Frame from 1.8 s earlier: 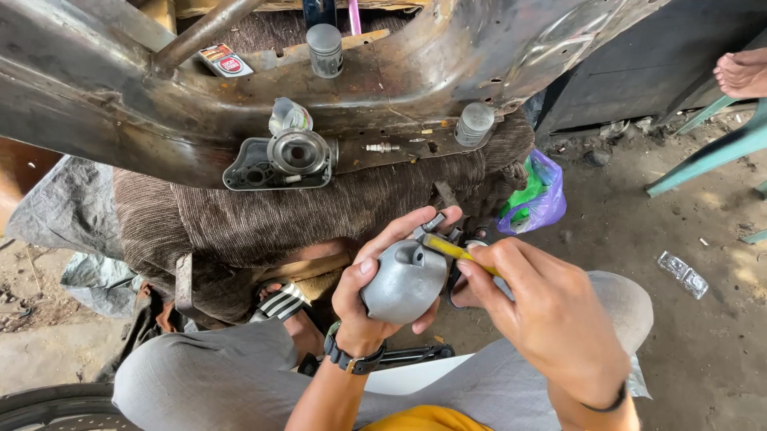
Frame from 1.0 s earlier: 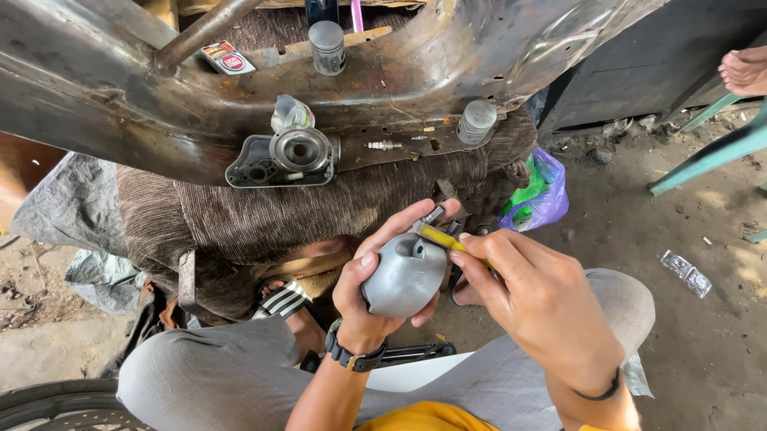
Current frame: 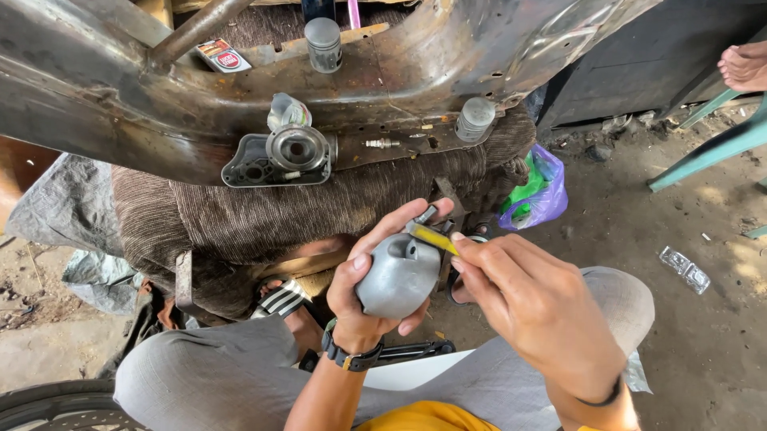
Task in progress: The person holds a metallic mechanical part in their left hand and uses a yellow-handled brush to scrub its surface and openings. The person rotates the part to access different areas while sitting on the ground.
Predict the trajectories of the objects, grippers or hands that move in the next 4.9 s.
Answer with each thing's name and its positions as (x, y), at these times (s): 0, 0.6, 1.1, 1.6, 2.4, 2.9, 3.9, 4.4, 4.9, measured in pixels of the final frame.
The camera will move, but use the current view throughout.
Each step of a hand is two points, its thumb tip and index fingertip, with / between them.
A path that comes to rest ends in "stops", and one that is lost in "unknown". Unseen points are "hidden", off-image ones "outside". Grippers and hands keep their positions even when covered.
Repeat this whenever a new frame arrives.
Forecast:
silver metal carburetor float bowl: (400, 272) (398, 271) (404, 271) (393, 264) (389, 262) (388, 264) (404, 277) stops
yellow-handled brush: (466, 253) (476, 257) (464, 252) (470, 252) (481, 258) (485, 264) (481, 268) (468, 260) (479, 268)
left hand: (368, 255)/(425, 203) (367, 254)/(424, 203) (375, 254)/(431, 204) (364, 244)/(419, 196) (358, 243)/(414, 194) (353, 246)/(409, 195) (374, 260)/(429, 209) (378, 265)/(432, 208) (375, 263)/(426, 204)
right hand: (464, 269)/(460, 249) (473, 277)/(473, 257) (457, 265)/(452, 243) (467, 268)/(463, 244) (479, 280)/(478, 260) (479, 283)/(481, 261) (483, 282)/(471, 259) (474, 265)/(453, 247) (485, 277)/(467, 257)

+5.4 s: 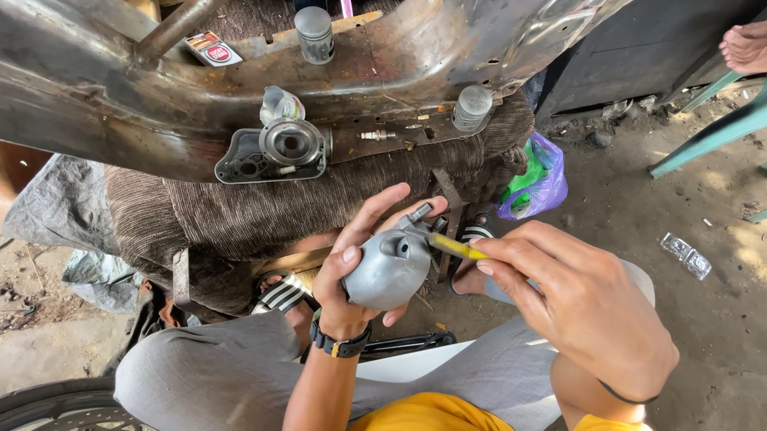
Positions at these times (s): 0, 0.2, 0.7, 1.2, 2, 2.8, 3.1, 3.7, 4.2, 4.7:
yellow-handled brush: (485, 259) (479, 254) (464, 250) (466, 250) (471, 249) (459, 251) (470, 251) stops
left hand: (357, 249)/(407, 190) (349, 248)/(400, 187) (365, 253)/(417, 194) (353, 249)/(403, 189) (345, 247)/(392, 185) (361, 256)/(408, 192) (357, 253)/(401, 189) (355, 249)/(398, 187) (364, 252)/(410, 191) (364, 247)/(409, 187)
right hand: (488, 274)/(479, 246) (470, 268)/(478, 250) (455, 257)/(457, 250) (461, 262)/(463, 252) (463, 256)/(469, 252) (451, 253)/(460, 257) (466, 262)/(469, 250) (460, 259)/(465, 251) (453, 252)/(463, 253) (457, 255)/(460, 245)

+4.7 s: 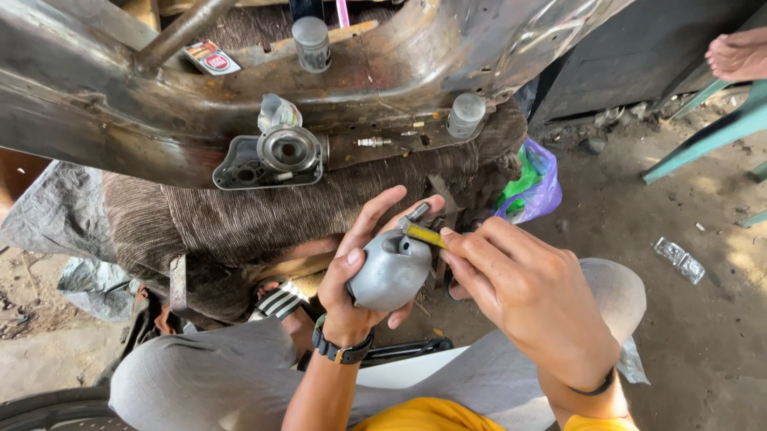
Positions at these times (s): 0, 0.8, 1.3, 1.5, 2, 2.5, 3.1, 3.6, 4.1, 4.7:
right hand: (453, 256)/(456, 246) (456, 259)/(465, 253) (451, 258)/(458, 253) (453, 258)/(455, 243) (448, 254)/(453, 253) (449, 261)/(450, 246) (442, 242)/(465, 264) (451, 255)/(459, 251) (447, 247)/(460, 251) (460, 253)/(472, 253)

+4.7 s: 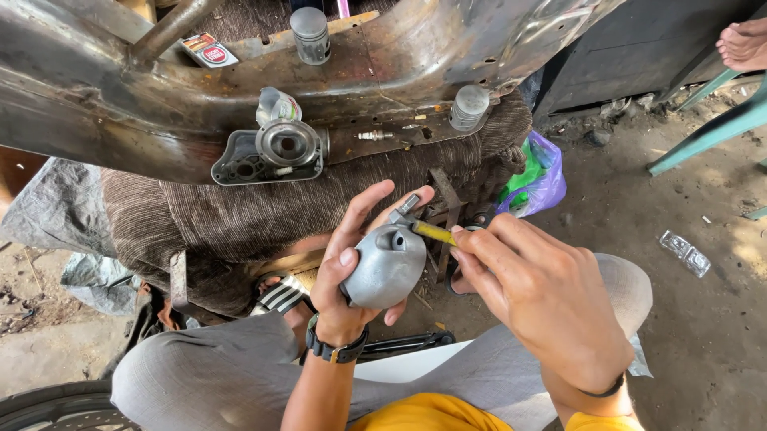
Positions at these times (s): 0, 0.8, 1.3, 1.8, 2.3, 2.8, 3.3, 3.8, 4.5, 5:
left hand: (354, 250)/(393, 186) (364, 254)/(409, 190) (362, 253)/(403, 187) (349, 251)/(390, 185) (364, 252)/(407, 190) (363, 246)/(404, 185) (356, 242)/(398, 182) (354, 245)/(399, 185) (356, 246)/(398, 185) (349, 244)/(391, 183)
right hand: (461, 253)/(474, 252) (450, 245)/(470, 262) (461, 257)/(470, 253) (458, 254)/(465, 247) (455, 255)/(458, 246) (458, 255)/(462, 245) (462, 254)/(471, 248) (460, 256)/(469, 251) (457, 255)/(462, 246) (457, 255)/(461, 243)

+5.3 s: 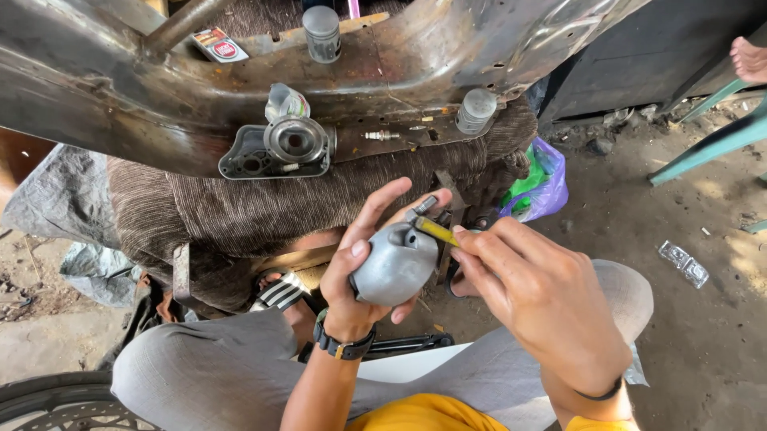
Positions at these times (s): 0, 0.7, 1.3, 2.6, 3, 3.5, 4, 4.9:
yellow-handled brush: (471, 245) (469, 246) (472, 249) (481, 252) (478, 252) (476, 252) (483, 254) (490, 249)
left hand: (367, 241)/(411, 184) (375, 247)/(418, 188) (364, 246)/(407, 185) (368, 250)/(407, 186) (372, 255)/(411, 188) (376, 255)/(415, 189) (366, 251)/(403, 184) (347, 240)/(392, 180)
right hand: (464, 255)/(464, 241) (459, 250)/(463, 240) (462, 252)/(476, 254) (470, 256)/(487, 255) (468, 258)/(484, 258) (468, 258)/(480, 255) (472, 261)/(486, 258) (475, 254)/(482, 238)

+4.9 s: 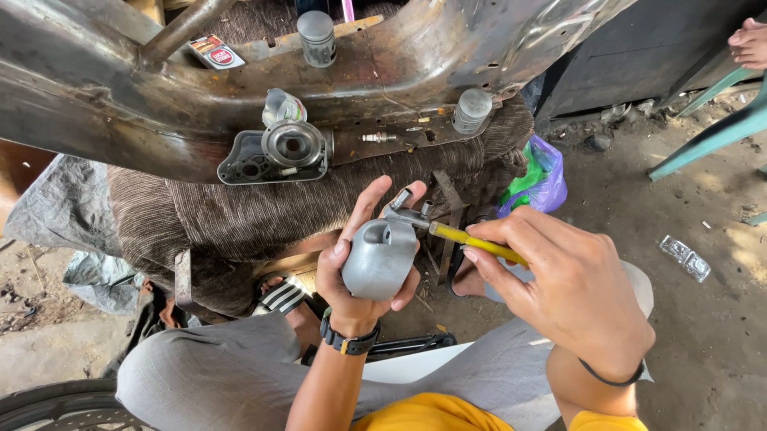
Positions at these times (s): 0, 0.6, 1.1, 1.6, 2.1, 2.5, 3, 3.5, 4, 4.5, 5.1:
silver metal carburetor float bowl: (381, 254) (384, 261) (391, 251) (416, 231) (421, 230) (430, 224) (429, 241) stops
yellow-handled brush: (487, 247) (476, 245) (464, 251) (481, 232) (487, 211) (517, 171) (507, 190) (506, 206) (514, 196) (501, 211) (513, 194)
left hand: (344, 241)/(388, 181) (344, 254)/(393, 193) (364, 268)/(374, 190) (405, 248)/(421, 183) (457, 252)/(439, 199) (467, 250)/(450, 186) (464, 266)/(436, 197) (463, 267)/(442, 197) (464, 272)/(436, 203) stops
right hand: (472, 252)/(478, 236) (456, 254)/(457, 233) (405, 289)/(435, 244) (430, 256)/(449, 224) (463, 214)/(453, 208) (463, 187)/(482, 180) (460, 204)/(472, 200) (451, 231)/(475, 220) (461, 210)/(487, 207) (442, 230)/(474, 225) (460, 212)/(487, 209)

